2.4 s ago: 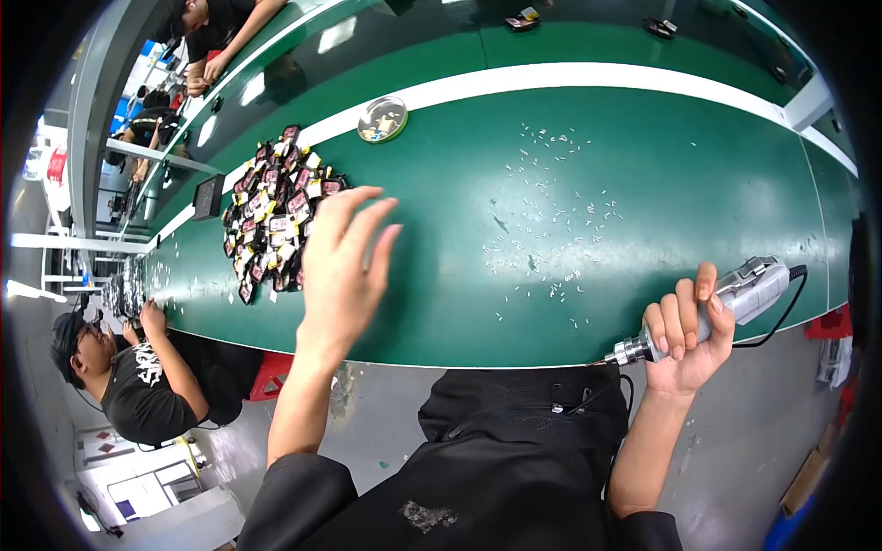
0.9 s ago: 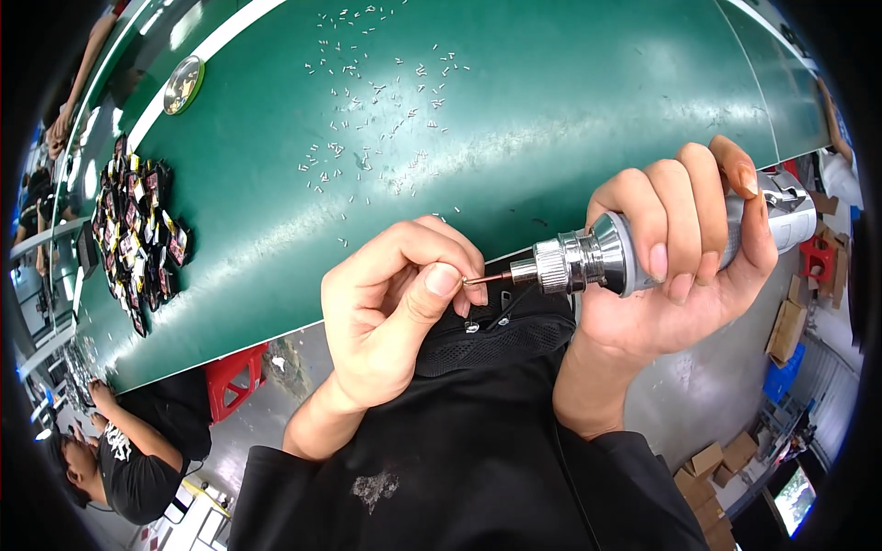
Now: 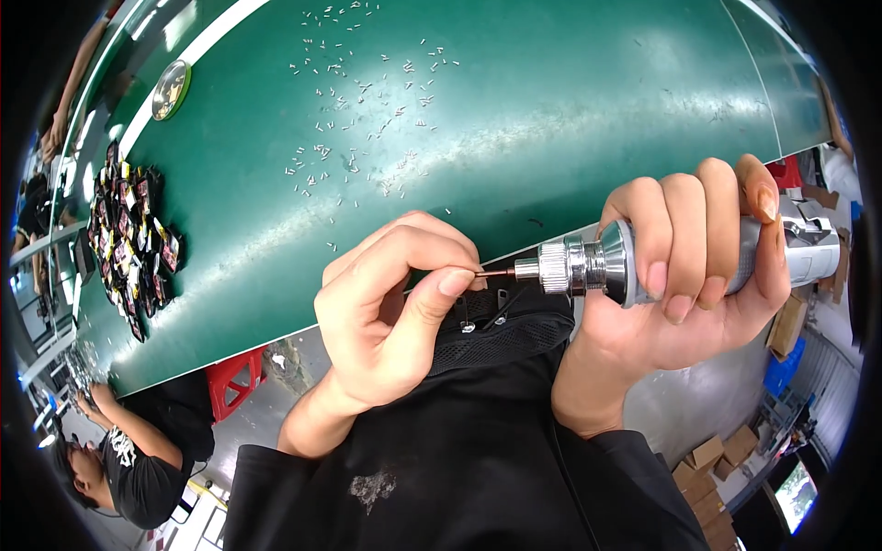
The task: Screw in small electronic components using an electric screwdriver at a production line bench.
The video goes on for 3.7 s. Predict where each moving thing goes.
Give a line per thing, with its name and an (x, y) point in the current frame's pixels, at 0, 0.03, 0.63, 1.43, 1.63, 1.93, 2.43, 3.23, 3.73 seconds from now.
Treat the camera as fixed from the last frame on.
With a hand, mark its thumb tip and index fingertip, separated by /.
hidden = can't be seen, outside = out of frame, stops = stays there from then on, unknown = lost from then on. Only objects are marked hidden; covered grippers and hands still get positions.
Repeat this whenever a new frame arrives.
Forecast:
silver electric screwdriver: (685, 259) (684, 259) (671, 189) (652, 161) (665, 179) (669, 202) (652, 257) (749, 245) (719, 193)
small black electronic module with battery: hidden hidden hidden outside outside (531, 170) (552, 195) (559, 212) (555, 213)
tiny silver screw: (475, 274) (478, 273) (467, 231) (473, 230) (489, 244) (504, 286) (501, 341) (604, 238) (577, 188)
left hand: (468, 266)/(467, 272) (469, 264)/(465, 270) (229, 164)/(248, 170) outside outside (476, 179)/(542, 136) (513, 209)/(553, 174) (505, 227)/(546, 187) (498, 236)/(538, 194)
right hand: (786, 230)/(767, 197) (786, 232)/(767, 199) (715, 157)/(702, 147) (649, 134)/(640, 135) (655, 149)/(647, 149) (676, 173)/(670, 174) (651, 233)/(642, 236) (786, 231)/(773, 207) (770, 172)/(747, 151)

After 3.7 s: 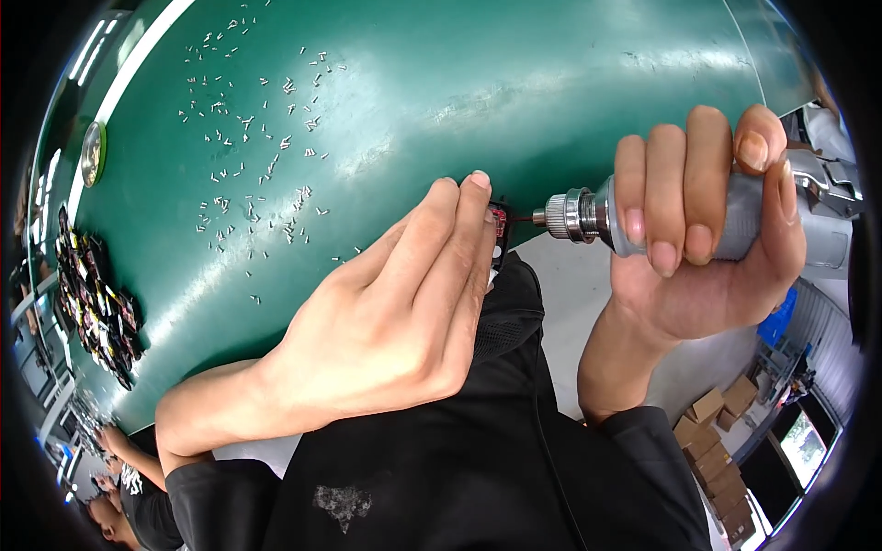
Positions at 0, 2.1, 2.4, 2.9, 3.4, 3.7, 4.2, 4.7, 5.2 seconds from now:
silver electric screwdriver: (710, 218) (613, 170) (621, 168) (672, 326) (667, 359) (674, 277) (623, 191) (640, 180) (643, 266)
small black electronic module with battery: hidden hidden hidden hidden hidden hidden (96, 52) (123, 38) (495, 181)
tiny silver screw: hidden hidden (223, 183) (381, 353) (394, 364) (392, 315) (413, 271) (415, 287) (427, 389)
left hand: (431, 265)/(469, 214) (190, 119)/(182, 114) (225, 204)/(218, 208) (366, 352)/(387, 345) (394, 316)/(389, 324) (362, 300)/(367, 279) (96, 94)/(89, 91) (132, 35)/(123, 27) (456, 205)/(501, 153)
right hand: (783, 189)/(757, 165) (623, 130)/(603, 137) (631, 125)/(607, 126) (814, 285)/(804, 263) (806, 343)/(795, 323) (789, 241)/(775, 220) (648, 138)/(634, 138) (635, 145)/(620, 146) (633, 238)/(610, 245)

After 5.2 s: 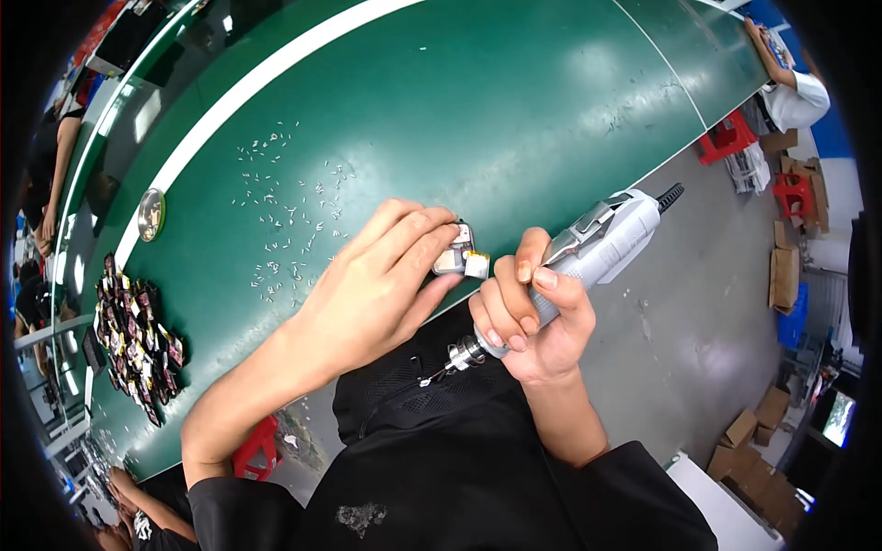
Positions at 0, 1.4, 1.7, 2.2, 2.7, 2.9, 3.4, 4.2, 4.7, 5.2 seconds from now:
silver electric screwdriver: (558, 282) (601, 221) (583, 223) (576, 211) (566, 222) (505, 231) (507, 233) (519, 279) (512, 287) (516, 300)
small black electronic module with battery: (456, 249) (478, 268) (477, 271) (469, 266) (123, 351) hidden hidden hidden hidden hidden
tiny silver screw: (423, 382) (474, 260) (469, 261) hidden hidden hidden hidden hidden hidden hidden
left hand: (438, 270)/(458, 231) (434, 306)/(459, 262) (437, 307)/(459, 264) (447, 304)/(462, 262) (142, 351)/(120, 334) (138, 341)/(118, 326) (240, 216)/(241, 201) (341, 341)/(354, 343) (360, 340)/(377, 347) (382, 340)/(384, 343)
right hand: (546, 266)/(531, 274) (653, 178)/(618, 175) (636, 178)/(601, 188) (565, 182)/(548, 196) (569, 211)/(563, 210) (509, 215)/(500, 218) (516, 205)/(499, 213) (581, 210)/(548, 214) (579, 219)/(544, 216) (589, 243)/(548, 244)

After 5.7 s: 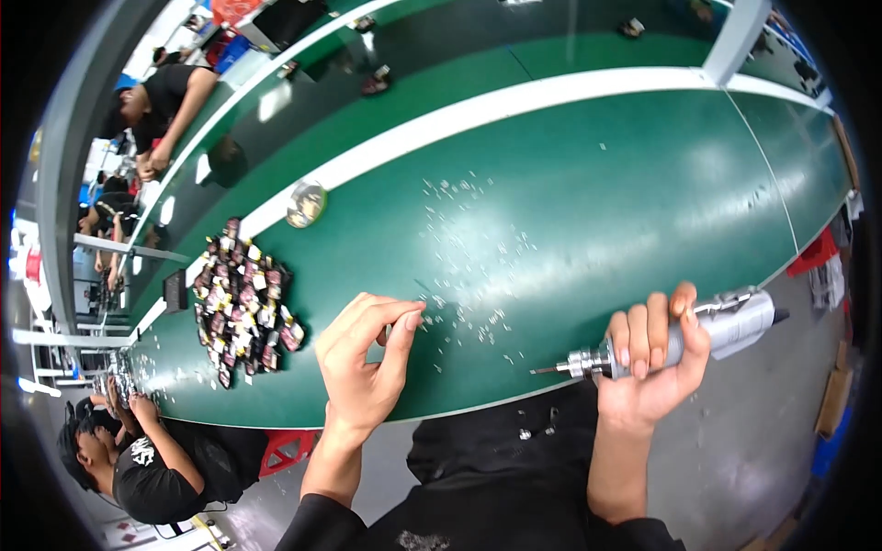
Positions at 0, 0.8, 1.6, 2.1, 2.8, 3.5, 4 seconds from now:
silver electric screwdriver: (671, 340) (672, 322) (674, 378) (661, 376) (722, 315) (721, 328) (700, 329)
small black electronic module with battery: (375, 84) (363, 85) (627, 329) (626, 335) (619, 341) (618, 344) (339, 336)
tiny silver screw: (533, 372) (551, 377) (559, 429) (588, 391) (625, 335) hidden hidden
left hand: (411, 309)/(415, 304) (375, 97)/(359, 82) (594, 331)/(615, 313) (586, 354)/(611, 329) (573, 364)/(604, 330) (582, 362)/(610, 330) (364, 342)/(355, 311)
right hand: (695, 308)/(683, 307) (665, 303)/(659, 304) (670, 363)/(659, 366) (653, 370)/(644, 367) (754, 288)/(732, 284) (718, 306)/(705, 312) (708, 322)/(702, 315)

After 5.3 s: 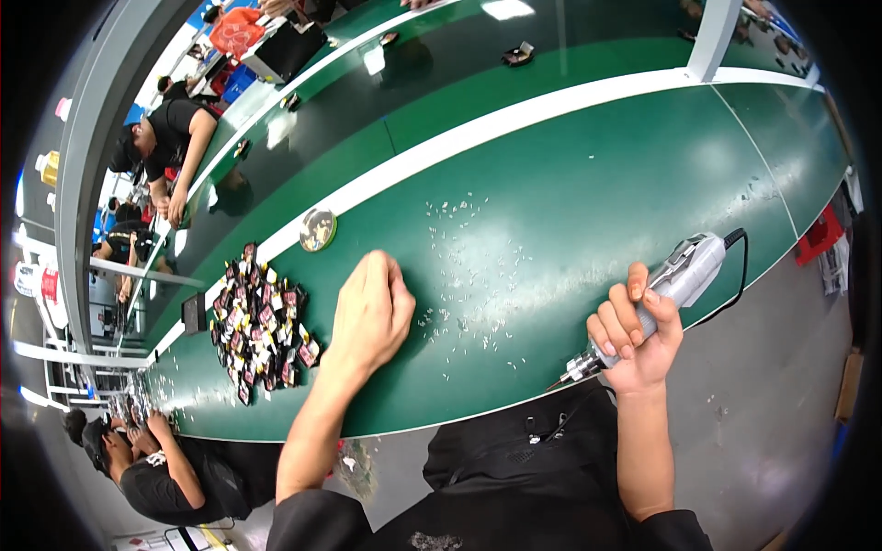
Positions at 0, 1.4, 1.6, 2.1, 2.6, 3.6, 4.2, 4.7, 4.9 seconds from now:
silver electric screwdriver: (650, 306) (643, 377) (646, 365) (672, 311) (672, 302) (659, 370) (643, 379) (663, 370) (708, 352)
small black electronic module with battery: hidden hidden hidden (486, 71) (475, 69) (598, 337) (607, 342) (604, 339) (598, 342)
tiny silver screw: hidden (527, 394) (537, 389) (550, 347) (555, 352) (549, 428) (532, 431) (585, 396) (608, 380)
left hand: (396, 280)/(392, 278) (519, 385)/(521, 396) (527, 381)/(527, 387) (462, 246)/(444, 263) (480, 87)/(453, 63) (560, 343)/(584, 322) (561, 361)/(582, 335) stops
right hand: (651, 289)/(642, 295) (694, 342)/(675, 339) (691, 326)/(673, 322) (686, 282)/(675, 282) (665, 286)/(657, 289) (663, 351)/(655, 353) (621, 367)/(612, 363) (646, 369)/(637, 364) (744, 334)/(724, 326)

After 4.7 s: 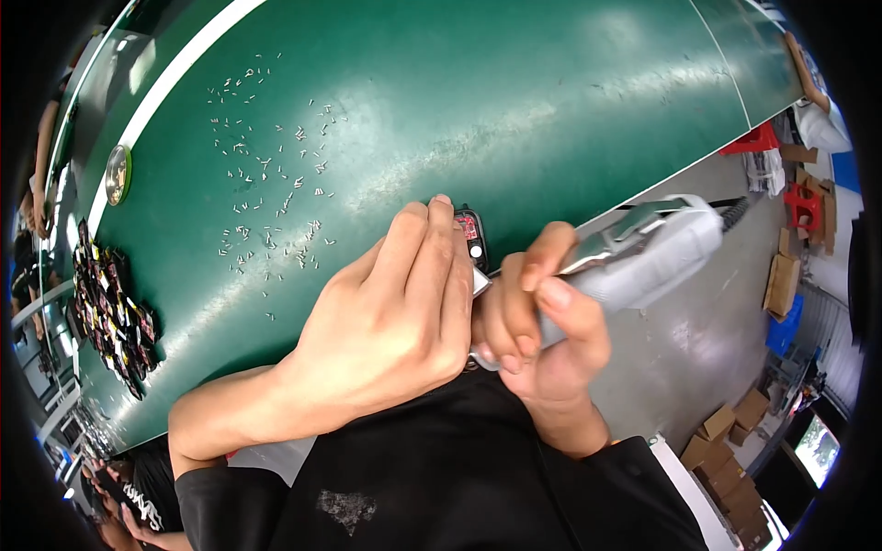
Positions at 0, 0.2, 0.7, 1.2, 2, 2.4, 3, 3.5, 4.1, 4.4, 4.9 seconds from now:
silver electric screwdriver: (593, 282) (685, 271) (633, 184) (621, 209) (622, 180) (563, 188) (566, 205) (619, 379) (595, 361) (596, 309) (638, 220)
tiny silver screw: (456, 337) (491, 309) (466, 228) hidden hidden hidden hidden hidden hidden hidden hidden
tiny silver screw: hidden hidden hidden hidden hidden hidden hidden (381, 367) (386, 360) (396, 355) (410, 290)
left hand: (421, 275)/(444, 228) (417, 270)/(443, 229) (422, 274)/(441, 237) (422, 290)/(446, 237) (104, 326)/(81, 309) (215, 247)/(204, 228) (222, 255)/(214, 254) (369, 358)/(370, 353) (374, 356)/(384, 363) (401, 333)/(397, 337) (238, 258)/(232, 282)
right hand: (561, 280)/(543, 271) (751, 251)/(720, 231) (722, 125)/(666, 116) (682, 136)/(628, 168) (642, 132)/(626, 141) (578, 146)/(560, 155) (589, 154)/(570, 165) (767, 379)/(739, 347) (743, 357)/(706, 327) (713, 269)/(680, 242) (657, 175)/(639, 179)

